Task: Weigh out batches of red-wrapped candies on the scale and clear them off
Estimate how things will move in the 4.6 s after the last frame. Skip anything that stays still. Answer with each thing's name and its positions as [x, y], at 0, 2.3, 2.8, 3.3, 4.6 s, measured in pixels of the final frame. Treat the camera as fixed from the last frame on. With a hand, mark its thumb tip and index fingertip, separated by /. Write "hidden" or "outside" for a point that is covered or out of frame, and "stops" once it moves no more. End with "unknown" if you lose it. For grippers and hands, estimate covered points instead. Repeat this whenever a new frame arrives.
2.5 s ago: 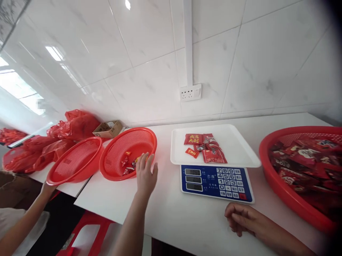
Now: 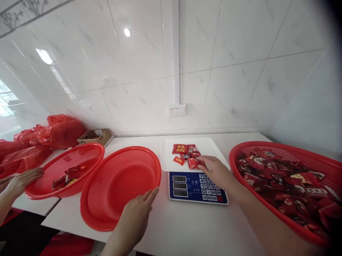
red plastic basket: [121, 186] [124, 171] stops
large red candy packet: [194, 164] [122, 179] [122, 179] [122, 179] hidden
left hand: [145, 206]/[159, 187] [194, 161]/[191, 156] [175, 156]/[175, 155] [199, 159]/[201, 158] [165, 153]/[168, 146]

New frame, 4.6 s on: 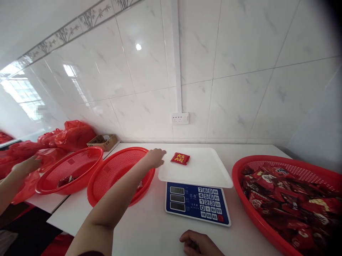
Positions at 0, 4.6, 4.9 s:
left hand: [163, 161]/[167, 155] [191, 233]/[197, 235] [191, 233]/[197, 236]
right hand: [184, 252]/[179, 245] [327, 229]/[311, 212] outside/[337, 201]

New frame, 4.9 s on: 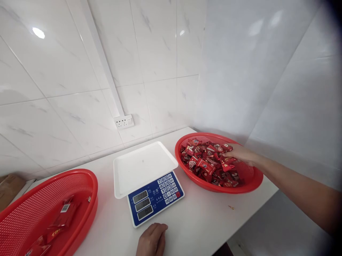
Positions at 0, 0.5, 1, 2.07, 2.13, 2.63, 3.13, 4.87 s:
red packet with pale lettering: hidden [197, 147] [146, 168] [149, 172] stops
red candy with gold label: hidden hidden hidden hidden hidden [215, 145] [213, 136] [153, 158]
left hand: [163, 232]/[168, 229] [162, 234]/[170, 231] [159, 237]/[166, 230] [161, 234]/[168, 230] [161, 233]/[168, 230] [162, 230]/[166, 228] [161, 231]/[168, 228] [159, 234]/[166, 229]
right hand: [222, 155]/[216, 149] [188, 141]/[188, 136] [149, 158]/[148, 153] [201, 148]/[197, 143] [203, 149]/[199, 142] [208, 147]/[212, 149] [207, 141]/[213, 144] [212, 144]/[212, 145]

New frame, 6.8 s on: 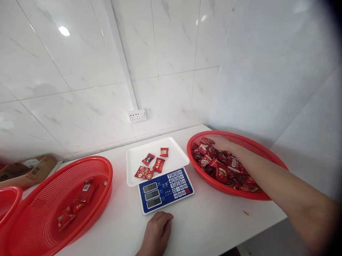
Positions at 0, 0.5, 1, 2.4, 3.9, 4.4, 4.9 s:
red and white candy packet: hidden hidden [189, 143] [150, 158] stops

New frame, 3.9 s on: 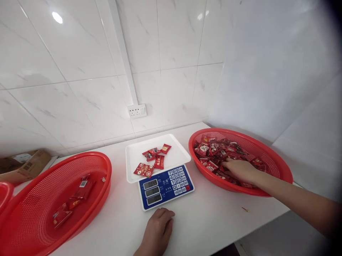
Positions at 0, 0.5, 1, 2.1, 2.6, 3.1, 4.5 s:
red plastic basket: [56, 203] [56, 203] [56, 203] [56, 203] [56, 203] [56, 203] [61, 192]
red packet with barcode: hidden hidden hidden [214, 154] [169, 160] stops
small red candy with yellow print: hidden hidden hidden hidden [191, 149] [191, 220] [186, 219]
left hand: [171, 219]/[177, 216] [170, 222]/[176, 217] [169, 222]/[176, 216] [170, 219]/[176, 216] [169, 221]/[176, 216] [172, 220]/[177, 215] [96, 204]/[90, 197]

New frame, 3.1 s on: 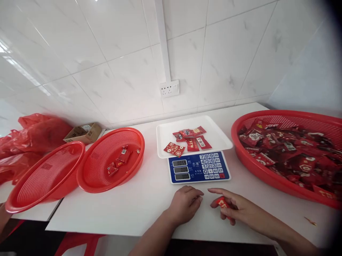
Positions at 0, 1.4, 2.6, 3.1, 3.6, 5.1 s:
red plastic basket: [45, 176] [45, 176] hidden [81, 208] [120, 205] [117, 184]
red plastic basket: [111, 159] [111, 152] [95, 136] stops
small red candy with yellow print: [222, 204] [216, 201] [216, 196] [215, 198] [215, 199] hidden
left hand: [200, 198]/[206, 195] [134, 167]/[129, 161] unknown
right hand: [219, 205]/[207, 189] [214, 201]/[201, 194] [216, 196]/[203, 187] [215, 200]/[202, 191] [215, 202]/[201, 192] unknown

